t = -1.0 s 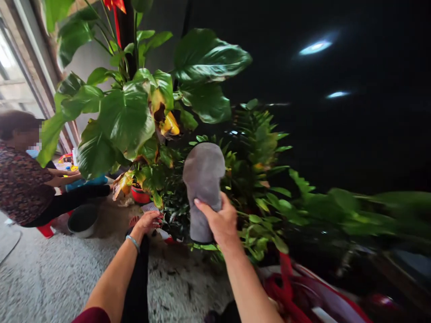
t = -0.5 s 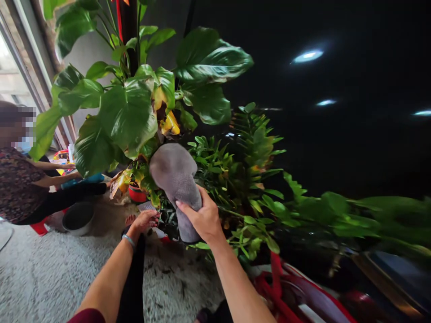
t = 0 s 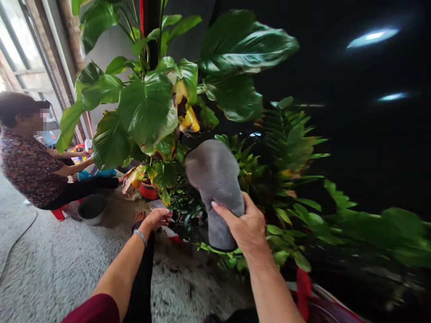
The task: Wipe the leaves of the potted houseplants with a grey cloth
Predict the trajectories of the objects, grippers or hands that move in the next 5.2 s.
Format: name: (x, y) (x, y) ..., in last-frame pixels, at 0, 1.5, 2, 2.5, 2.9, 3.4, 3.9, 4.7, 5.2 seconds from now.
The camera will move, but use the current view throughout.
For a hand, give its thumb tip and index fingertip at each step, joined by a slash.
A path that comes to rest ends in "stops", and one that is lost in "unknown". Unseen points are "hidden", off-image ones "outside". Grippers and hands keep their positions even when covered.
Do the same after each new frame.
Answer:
grey cleaning cloth: (218, 188) (203, 207) (235, 213) (214, 233) (211, 249) (192, 213) (190, 210) (233, 211) (258, 224)
right hand: (214, 203)/(223, 195) (200, 209)/(206, 194) (232, 213)/(239, 201) (214, 231)/(211, 219) (211, 233)/(214, 232) (194, 218)/(197, 208) (194, 219)/(197, 207) (234, 216)/(242, 202) (253, 220)/(262, 218)

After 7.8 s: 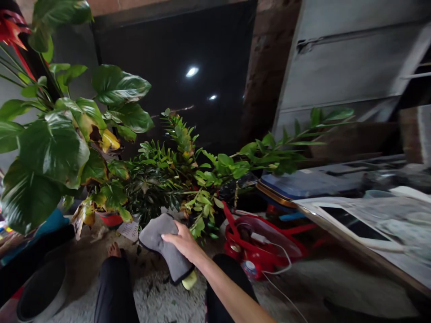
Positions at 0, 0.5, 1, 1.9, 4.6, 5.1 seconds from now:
grey cleaning cloth: (168, 247) (167, 246) (166, 245) (166, 225) (155, 232) (165, 211)

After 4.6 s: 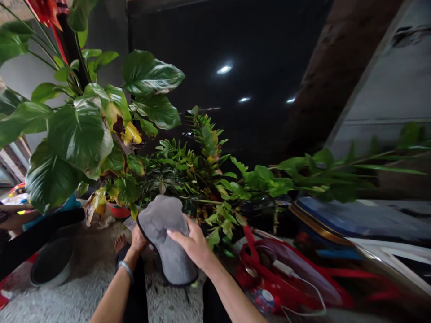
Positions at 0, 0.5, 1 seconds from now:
grey cleaning cloth: (168, 238) (182, 217) (181, 227)
right hand: (168, 231)/(166, 219) (185, 212)/(186, 205) (183, 219)/(184, 211)

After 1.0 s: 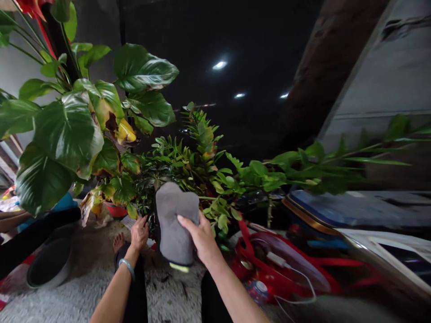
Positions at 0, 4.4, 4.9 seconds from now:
grey cleaning cloth: (176, 224) (145, 235) (158, 250)
right hand: (178, 216)/(180, 209) (144, 226)/(144, 217) (156, 240)/(155, 230)

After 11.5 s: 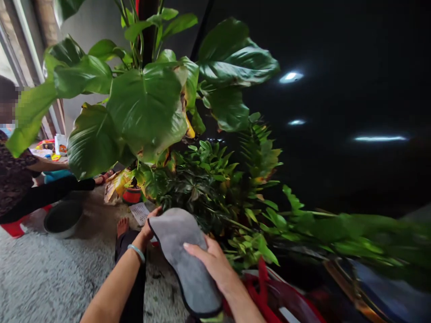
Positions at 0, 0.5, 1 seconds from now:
grey cleaning cloth: (187, 258) (184, 240) (199, 276)
right hand: (184, 239)/(182, 232) (180, 226)/(179, 221) (203, 263)/(201, 254)

